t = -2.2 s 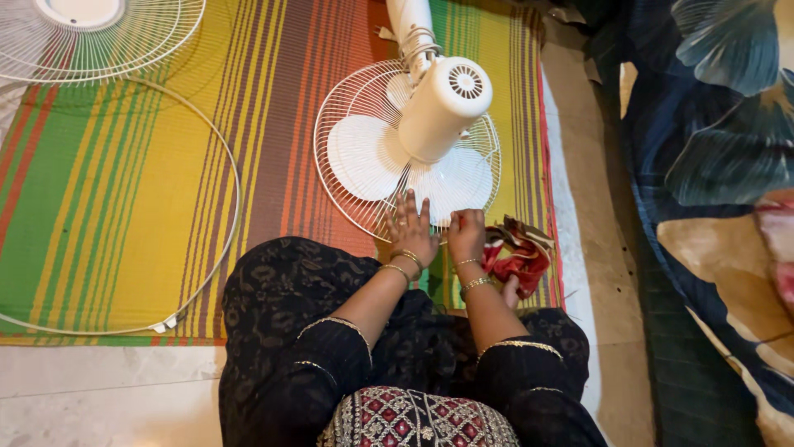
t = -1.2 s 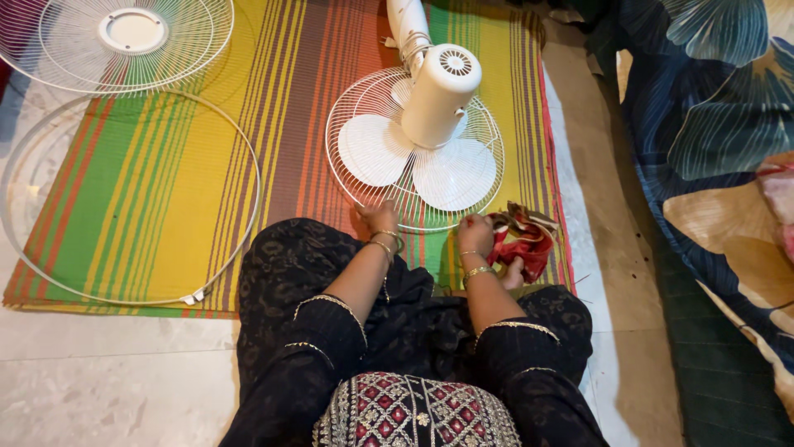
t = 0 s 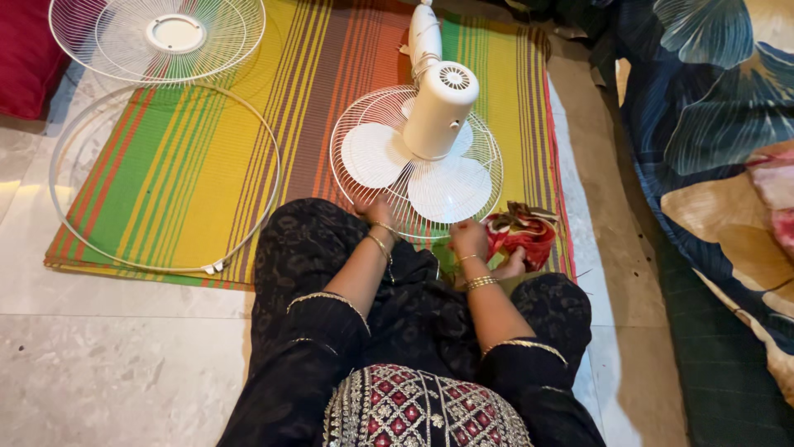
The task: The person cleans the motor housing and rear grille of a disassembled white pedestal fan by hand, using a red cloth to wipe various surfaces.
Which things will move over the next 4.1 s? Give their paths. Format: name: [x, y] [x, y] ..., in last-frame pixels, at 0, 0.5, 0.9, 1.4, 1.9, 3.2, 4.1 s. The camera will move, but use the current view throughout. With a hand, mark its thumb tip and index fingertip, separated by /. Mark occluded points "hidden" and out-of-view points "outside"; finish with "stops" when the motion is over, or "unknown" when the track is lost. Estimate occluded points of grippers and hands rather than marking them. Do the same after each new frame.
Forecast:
white pedestal fan head with rear grille: [426, 137] [419, 130] [410, 125] [407, 126] [413, 130] [438, 141] [421, 116]
red patterned cloth: [520, 236] [511, 228] [500, 215] [494, 208] [507, 223] [546, 221] [515, 209]
left hand: [383, 189]/[367, 198] [425, 212]/[411, 177] [426, 211]/[416, 180] [426, 211]/[414, 175] [423, 215]/[412, 180] [489, 129]/[480, 114] [319, 91]/[315, 88]
right hand: [451, 226]/[453, 231] [472, 192]/[479, 194] [426, 175]/[439, 156] [423, 167]/[421, 154] [425, 176]/[425, 172] [574, 189]/[595, 172] [481, 179]/[483, 176]

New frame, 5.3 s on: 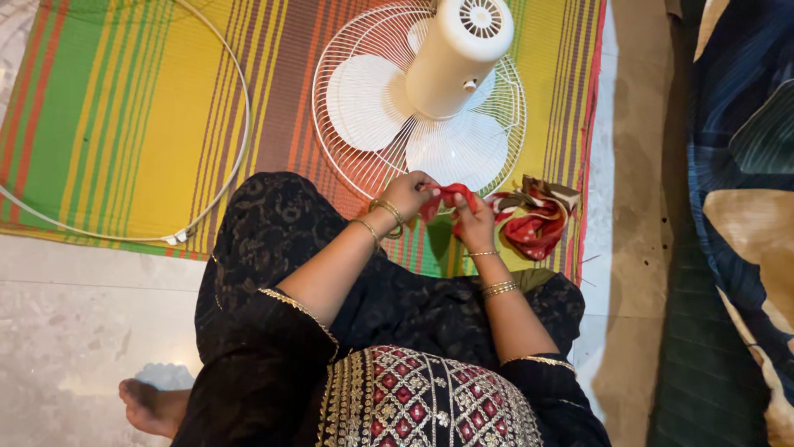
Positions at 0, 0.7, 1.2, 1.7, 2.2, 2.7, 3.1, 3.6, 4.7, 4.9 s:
white pedestal fan head with rear grille: [435, 87] [435, 87] [434, 92] [435, 91] [436, 100] [435, 106] stops
left hand: [438, 191]/[434, 188] [437, 199]/[439, 197] [421, 186]/[422, 156] [369, 138]/[335, 113] [350, 147]/[340, 133] [404, 164]/[371, 121] [425, 198]/[398, 133] stops
right hand: [458, 197]/[452, 197] [434, 214]/[441, 193] [475, 193]/[483, 185] [472, 199]/[482, 187] [486, 202]/[485, 202] [497, 189]/[517, 187] [448, 151]/[460, 148] [431, 164]/[433, 147] [438, 165]/[433, 157] [438, 171]/[434, 165]

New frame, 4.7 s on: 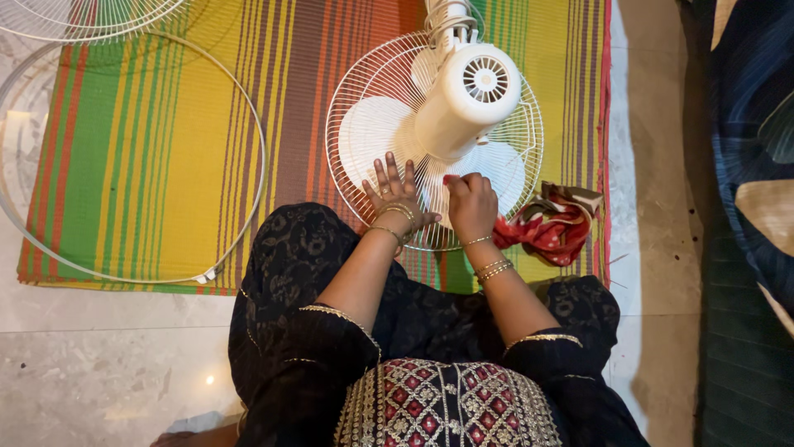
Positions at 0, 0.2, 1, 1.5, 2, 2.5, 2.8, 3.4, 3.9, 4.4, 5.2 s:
right hand: [452, 187]/[447, 180] [453, 193]/[448, 187] [454, 241]/[460, 245] [446, 250]/[452, 252] [466, 228]/[470, 229] [449, 175]/[455, 177] [447, 170]/[452, 173] [449, 201]/[455, 208] [449, 225]/[455, 229] [447, 241]/[452, 243] [454, 217]/[461, 220]

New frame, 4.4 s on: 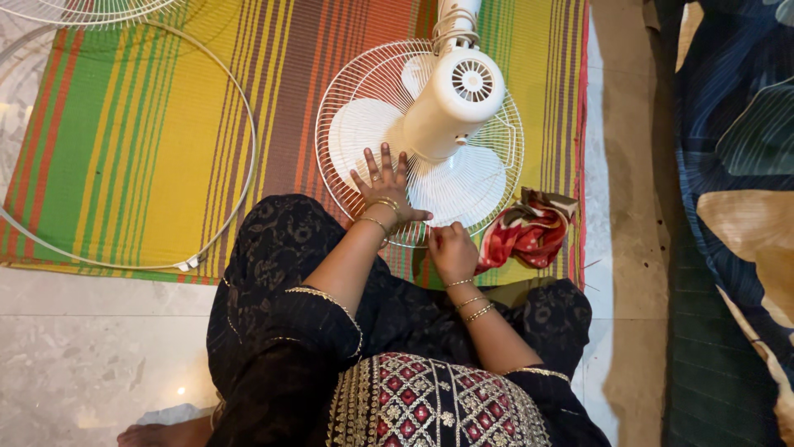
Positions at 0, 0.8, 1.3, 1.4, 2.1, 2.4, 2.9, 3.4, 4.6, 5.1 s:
right hand: [431, 234]/[436, 236] [439, 209]/[446, 213] [430, 169]/[433, 169] [429, 170]/[433, 168] [428, 204]/[430, 200] [423, 236]/[430, 238] [419, 258]/[419, 255] [416, 275]/[412, 265] [432, 189]/[429, 184] [431, 171]/[429, 166]

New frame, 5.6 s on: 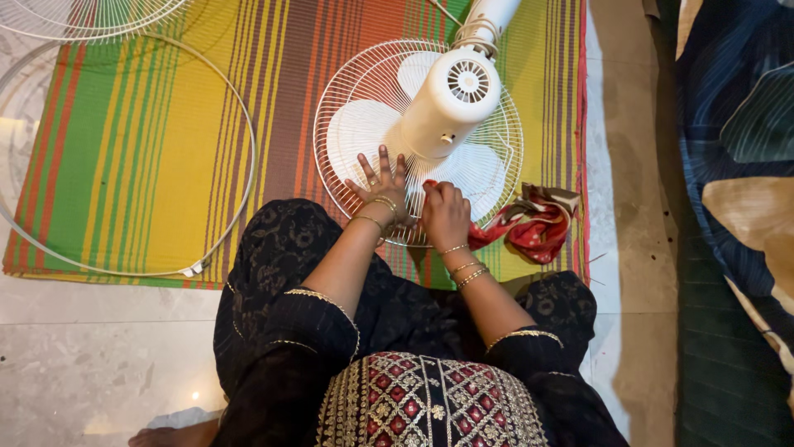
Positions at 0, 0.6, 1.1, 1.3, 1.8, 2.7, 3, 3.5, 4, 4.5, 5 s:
left hand: [417, 230]/[401, 155] [424, 231]/[403, 152] [428, 228]/[404, 154] [429, 229]/[404, 155] [429, 221]/[401, 155] [423, 232]/[400, 154] [419, 236]/[405, 157] [427, 221]/[419, 158] [429, 220]/[421, 159] [384, 164]/[368, 133] [390, 177]/[369, 155]
right hand: [429, 202]/[426, 186] [433, 233]/[435, 224] [432, 248]/[437, 246] [434, 248]/[441, 245] [453, 206]/[457, 200] [446, 188]/[444, 176] [434, 170]/[435, 166] [439, 209]/[442, 189] [446, 194]/[435, 180] [449, 198]/[439, 185] [477, 210]/[478, 199]

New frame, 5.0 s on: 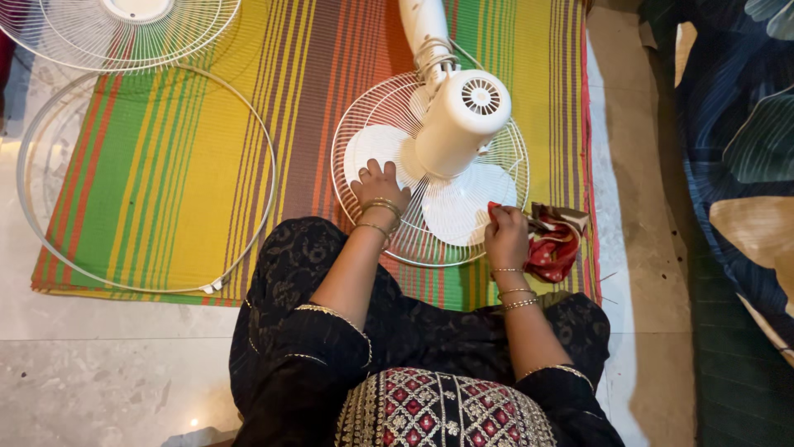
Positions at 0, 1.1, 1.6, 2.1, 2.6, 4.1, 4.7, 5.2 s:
left hand: [409, 190]/[389, 170] [454, 208]/[439, 226] [441, 199]/[428, 201] [441, 221]/[405, 162] [435, 227]/[405, 161] [430, 224]/[405, 159] stops
right hand: [493, 222]/[494, 211] [492, 224]/[493, 212] [499, 221]/[500, 210] [473, 185]/[473, 171] [464, 199]/[475, 181] [449, 222]/[442, 207] [443, 253]/[443, 248] [454, 242]/[453, 234]

